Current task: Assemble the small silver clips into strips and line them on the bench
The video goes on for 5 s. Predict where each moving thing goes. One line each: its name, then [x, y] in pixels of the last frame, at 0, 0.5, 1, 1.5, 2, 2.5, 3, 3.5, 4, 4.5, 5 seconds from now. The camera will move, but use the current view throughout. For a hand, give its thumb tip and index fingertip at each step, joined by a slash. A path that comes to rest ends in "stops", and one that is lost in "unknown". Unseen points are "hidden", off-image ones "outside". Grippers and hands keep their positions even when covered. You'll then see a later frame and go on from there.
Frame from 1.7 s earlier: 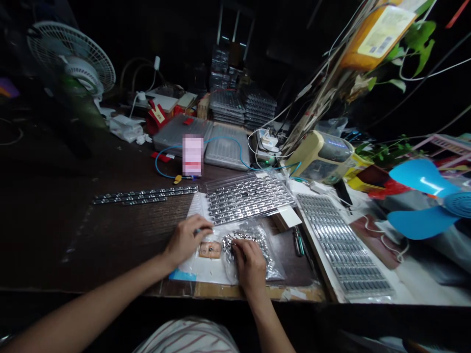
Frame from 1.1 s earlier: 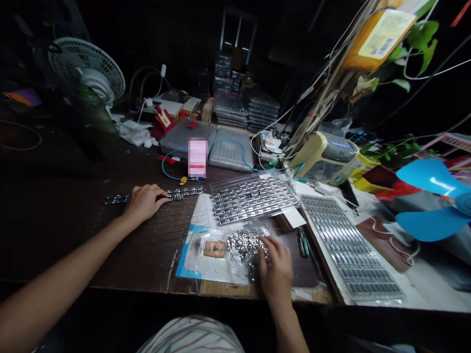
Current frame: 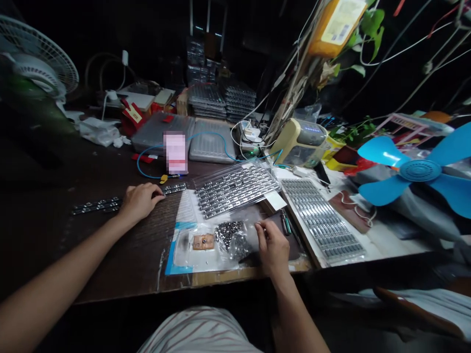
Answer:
small silver clip: hidden hidden hidden [187, 207] [196, 236] [202, 237] [204, 239] [198, 235] [196, 232] [197, 232] [208, 235]
left hand: [164, 196]/[161, 196] [168, 200]/[166, 200] [201, 188]/[201, 189] [191, 206]/[195, 204] [196, 235]/[198, 233] [201, 237]/[205, 236] [204, 241]/[207, 240] [199, 233]/[201, 233] [196, 231]/[199, 231] [197, 232]/[199, 231] [208, 235]/[211, 235]
right hand: [259, 224]/[257, 226] [227, 244]/[230, 229] [231, 236]/[227, 235] [227, 236]/[223, 236] [203, 240]/[202, 236] [227, 231]/[225, 230] [233, 233]/[225, 225] [228, 231]/[225, 231] [225, 234]/[217, 230] [202, 240]/[200, 238] [226, 234]/[226, 234]

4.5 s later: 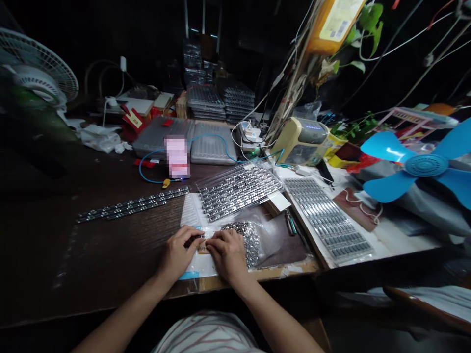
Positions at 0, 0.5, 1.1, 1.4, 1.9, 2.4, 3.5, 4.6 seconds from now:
small silver clip: [202, 236] [213, 239] [198, 220] [191, 211] [181, 198] hidden hidden hidden
left hand: [201, 237]/[204, 235] [213, 239]/[216, 239] [218, 245]/[220, 244] [218, 245]/[220, 245] [184, 200]/[185, 200] [166, 198]/[168, 198] [204, 241]/[207, 238] [204, 239]/[207, 238]
right hand: [207, 244]/[205, 243] [230, 238]/[230, 237] [234, 236]/[231, 236] [234, 235]/[231, 236] [225, 241]/[224, 242] [207, 244]/[206, 244] [237, 237]/[232, 236] [205, 243]/[206, 243]

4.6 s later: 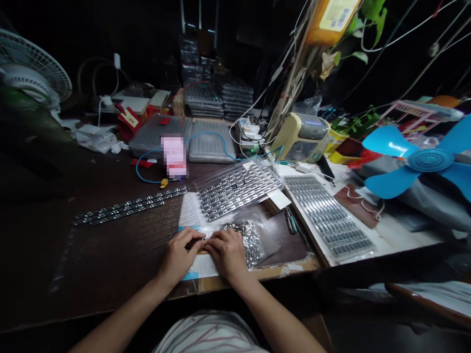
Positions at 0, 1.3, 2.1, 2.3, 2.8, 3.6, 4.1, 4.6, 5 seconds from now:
small silver clip: [202, 239] [217, 244] hidden hidden hidden hidden hidden hidden hidden
small silver clip: hidden hidden hidden hidden hidden [207, 244] [208, 244] [202, 239] [206, 233]
left hand: [202, 239]/[205, 238] [216, 245]/[219, 244] [168, 199]/[169, 200] [172, 197]/[173, 197] [200, 188]/[201, 189] [207, 245]/[210, 241] [208, 245]/[210, 244] [202, 240]/[205, 237] [206, 234]/[210, 232]
right hand: [204, 244]/[205, 243] [232, 235]/[227, 236] [207, 244]/[207, 245] [205, 245]/[204, 244] [232, 242]/[229, 236] [233, 235]/[226, 233] [230, 236]/[227, 236] [206, 244]/[205, 241] [228, 236]/[227, 236]

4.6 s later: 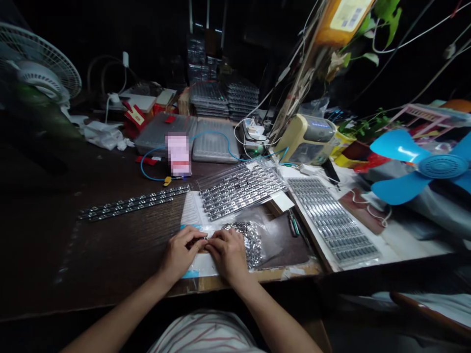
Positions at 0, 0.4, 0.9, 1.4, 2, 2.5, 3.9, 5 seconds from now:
small silver clip: [205, 238] [208, 233] [219, 244] hidden hidden hidden hidden hidden
left hand: [204, 239]/[208, 236] [208, 234]/[212, 232] [218, 245]/[222, 244] [218, 246]/[221, 246] [180, 193]/[182, 194] [200, 190]/[201, 192] [189, 248]/[200, 242] [193, 243]/[192, 238]
right hand: [208, 243]/[207, 240] [231, 237]/[229, 236] [236, 236]/[231, 235] [235, 235]/[230, 234] [207, 244]/[208, 245] [229, 240]/[227, 229] [235, 237]/[231, 237] [235, 239]/[230, 238]

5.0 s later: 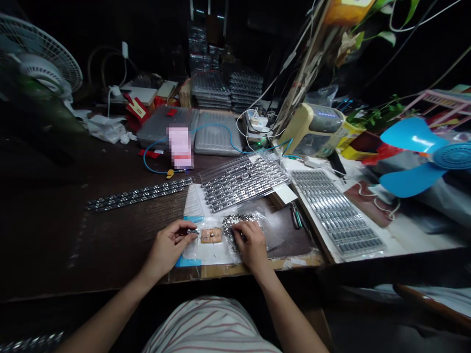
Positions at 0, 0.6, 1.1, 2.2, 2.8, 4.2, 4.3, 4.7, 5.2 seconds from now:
small silver clip: [194, 231] [195, 239] [210, 234] [206, 227] [212, 226] hidden hidden hidden hidden
left hand: [195, 233]/[194, 228] [193, 243]/[197, 239] [209, 234]/[213, 231] [205, 228]/[208, 226] [213, 227]/[216, 225] [189, 185]/[190, 186] [188, 186]/[188, 187] [207, 182]/[207, 184] [195, 204]/[195, 197]
right hand: [236, 229]/[232, 228] [236, 229]/[232, 228] [233, 231]/[232, 232] [224, 232]/[223, 219] [236, 226]/[231, 222] [212, 235]/[212, 235] [212, 234]/[211, 234] [211, 235]/[209, 235] [233, 231]/[235, 225]

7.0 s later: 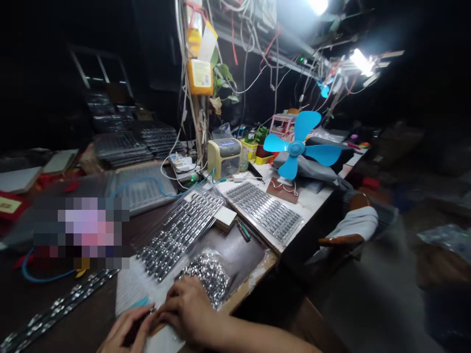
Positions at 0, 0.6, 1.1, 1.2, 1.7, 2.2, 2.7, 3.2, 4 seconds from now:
small silver clip: hidden hidden hidden hidden hidden hidden hidden [123, 288] [156, 311]
right hand: [155, 318]/[158, 310] [179, 285]/[177, 285] [186, 281]/[181, 284] [186, 282]/[181, 285] [186, 283]/[180, 285] [173, 297]/[165, 300] [157, 311]/[157, 312] [180, 290]/[176, 273] [184, 280]/[180, 282]

